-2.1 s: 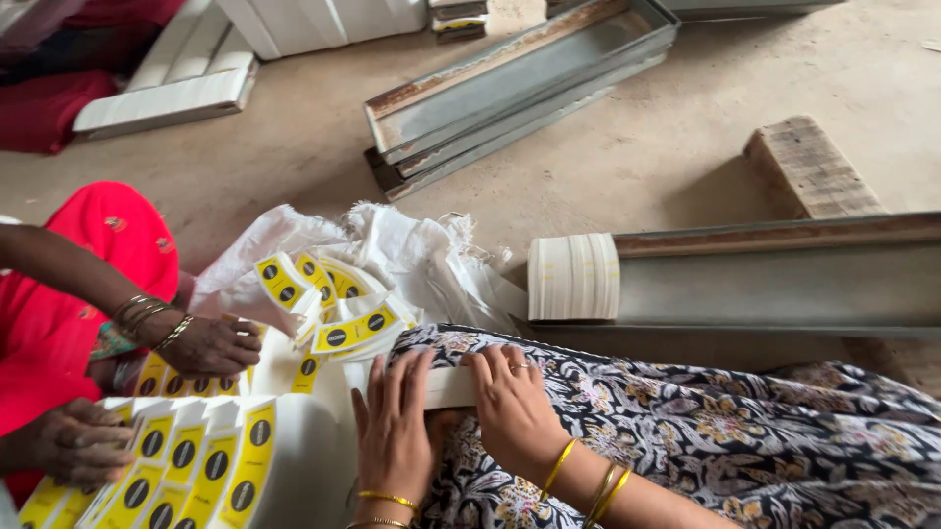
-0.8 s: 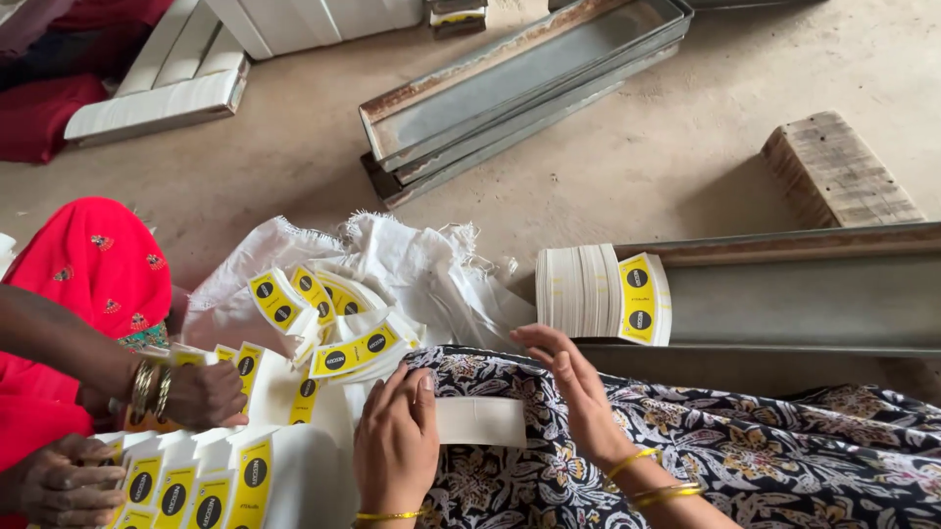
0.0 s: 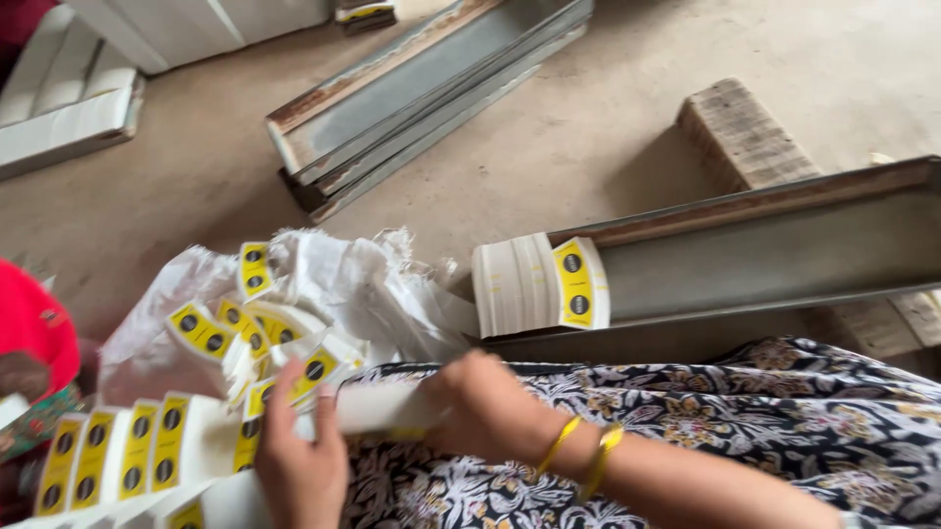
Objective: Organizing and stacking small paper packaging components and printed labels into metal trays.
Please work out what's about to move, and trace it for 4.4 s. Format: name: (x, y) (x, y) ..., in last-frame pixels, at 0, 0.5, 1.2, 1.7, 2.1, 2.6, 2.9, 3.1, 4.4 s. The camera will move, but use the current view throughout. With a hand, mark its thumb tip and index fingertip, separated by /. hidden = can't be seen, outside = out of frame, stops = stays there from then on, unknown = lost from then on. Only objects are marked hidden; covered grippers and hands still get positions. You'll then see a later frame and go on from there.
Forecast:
stack of curved yellow-and-white paper blanks: (385, 408) (738, 228) (622, 251) (565, 272) (559, 271) (556, 264) (554, 267) (562, 265) hidden
thin bunch of yellow-and-white paper blanks: (581, 284) (587, 287) (559, 285) hidden hidden hidden hidden hidden hidden
left hand: (335, 387)/(307, 358) (594, 247)/(610, 240) (550, 266)/(559, 266) (548, 277)/(528, 239) (544, 314)/(542, 257) (533, 306)/(541, 257) (530, 307)/(535, 251) (542, 315)/(547, 258) (571, 307)/(570, 270)
right hand: (441, 431)/(438, 402) (744, 248)/(755, 241) (630, 276)/(647, 268) (560, 274)/(578, 266) (565, 295)/(569, 237) (572, 297)/(564, 233) (582, 297)/(567, 234) stops

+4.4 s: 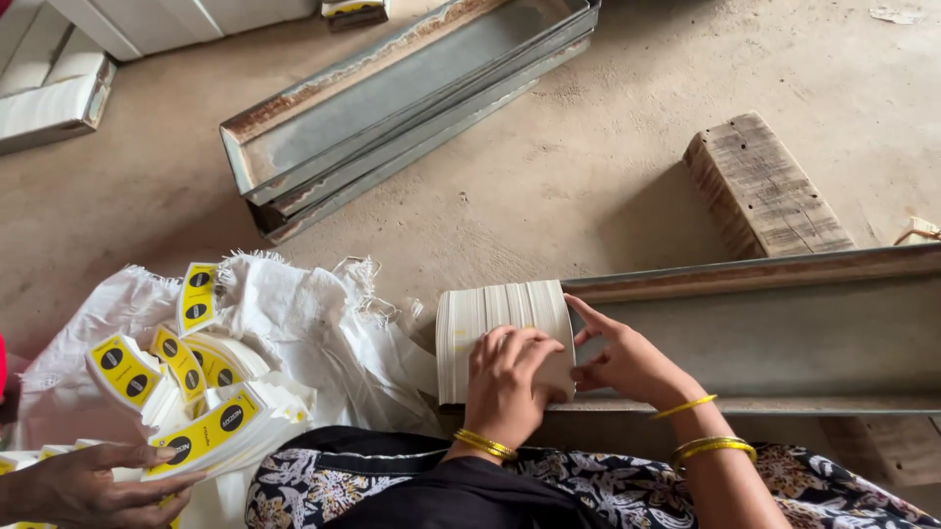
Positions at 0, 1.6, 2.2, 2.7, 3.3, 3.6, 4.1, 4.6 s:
left hand: (560, 392)/(563, 350) (273, 102)/(331, 61) (524, 396)/(527, 324) (490, 380)/(520, 331) (502, 384)/(534, 348) (502, 388)/(525, 340) (410, 290)/(389, 269) (424, 315)/(420, 309)
right hand: (577, 379)/(567, 299) (561, 342)/(555, 280) (548, 373)/(542, 298) (536, 370)/(538, 289) (540, 372)/(541, 290) (541, 372)/(540, 289) (541, 372)/(538, 292) (541, 371)/(534, 296)

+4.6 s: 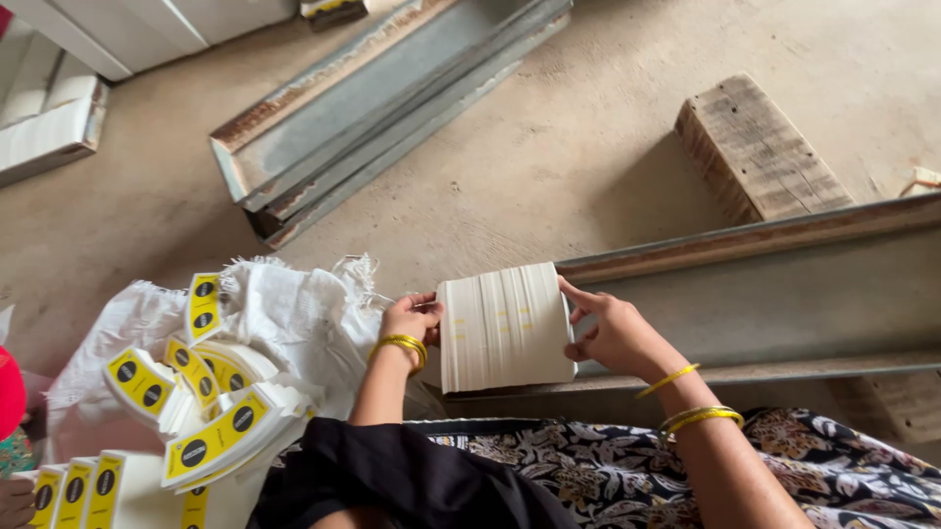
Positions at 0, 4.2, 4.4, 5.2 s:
left hand: (441, 306)/(436, 300) outside outside (443, 330)/(435, 328)

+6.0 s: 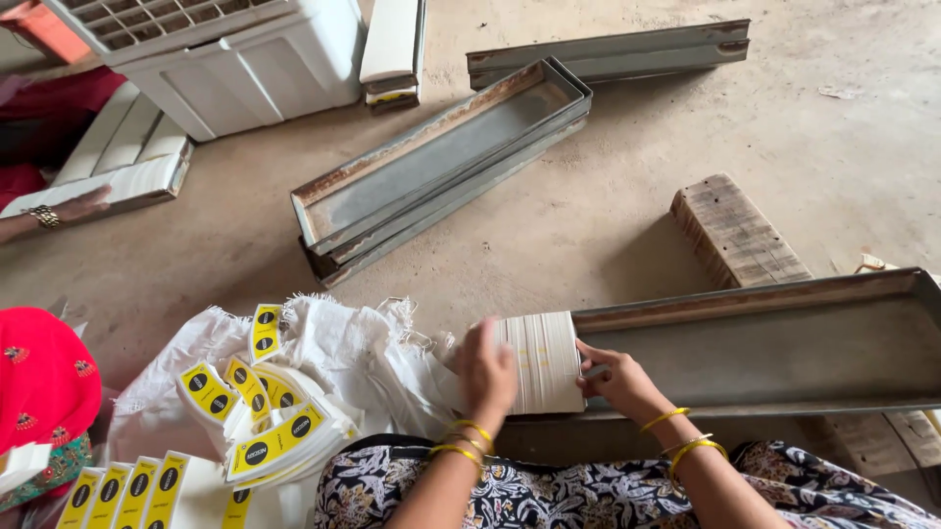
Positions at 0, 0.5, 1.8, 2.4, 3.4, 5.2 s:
stack of curved yellow-and-white paper blanks: (284, 444) (284, 444) (283, 421) (294, 414) (334, 514) (353, 477)
left hand: (501, 349)/(485, 321) (569, 344)/(550, 304) (296, 437)/(282, 394) (296, 443)/(284, 407) outside/(328, 501) (66, 339)/(89, 313)
right hand: (586, 380)/(574, 341) (580, 378)/(564, 338) (608, 364)/(606, 342) (576, 379)/(573, 361) outside/(354, 486) (392, 475)/(375, 443)

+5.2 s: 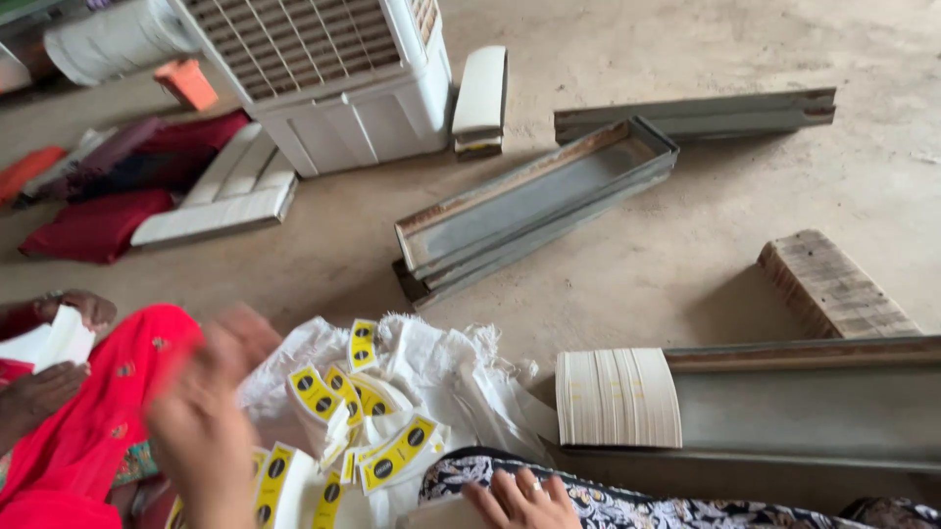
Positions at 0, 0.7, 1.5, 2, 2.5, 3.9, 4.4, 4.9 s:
stack of curved yellow-and-white paper blanks: (448, 516) (480, 528) (476, 513) (474, 506) outside outside outside outside
left hand: (239, 347)/(252, 324) outside/(460, 479) unknown
right hand: (488, 519)/(473, 482) (541, 485)/(486, 463) (491, 506)/(491, 490) (518, 509)/(509, 471) outside/(481, 515) outside/(497, 513) (569, 495)/(505, 461) outside/(492, 493)

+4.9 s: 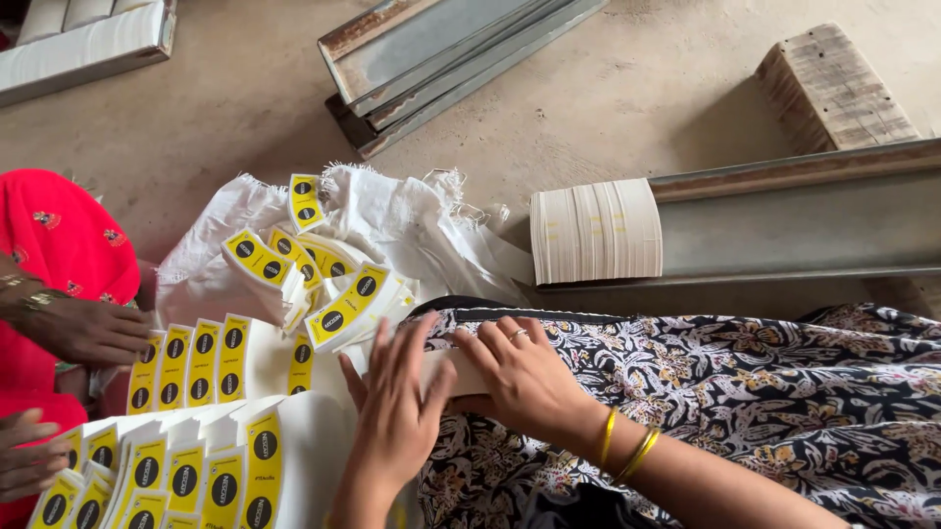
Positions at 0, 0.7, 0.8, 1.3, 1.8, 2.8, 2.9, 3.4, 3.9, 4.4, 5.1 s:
stack of curved yellow-and-white paper blanks: (453, 373) (420, 386) (420, 385) (430, 392) (445, 358) (671, 210) (671, 211) (675, 209) (667, 209) hidden hidden
stack of curved yellow-and-white paper blanks: (354, 306) (354, 306) (354, 306) (354, 306) (354, 306) (354, 306) (354, 306) (354, 306) (354, 306) (351, 308) (310, 315)
left hand: (446, 368)/(424, 313) (286, 387)/(314, 346) (338, 387)/(369, 345) (374, 414)/(352, 361) (407, 367)/(431, 322) (692, 250)/(679, 185) (684, 255)/(673, 191) (686, 249)/(680, 188) (614, 219)/(595, 189) (386, 319)/(351, 268) (336, 300)/(306, 289)
right hand: (452, 405)/(453, 320) (433, 415)/(430, 352) (443, 404)/(433, 345) (454, 416)/(434, 350) (480, 398)/(478, 346) (686, 183)/(688, 181) (687, 185)/(686, 180) (702, 222)/(686, 166) (687, 220)/(683, 177) (694, 195)/(710, 169) (693, 183)/(701, 156)

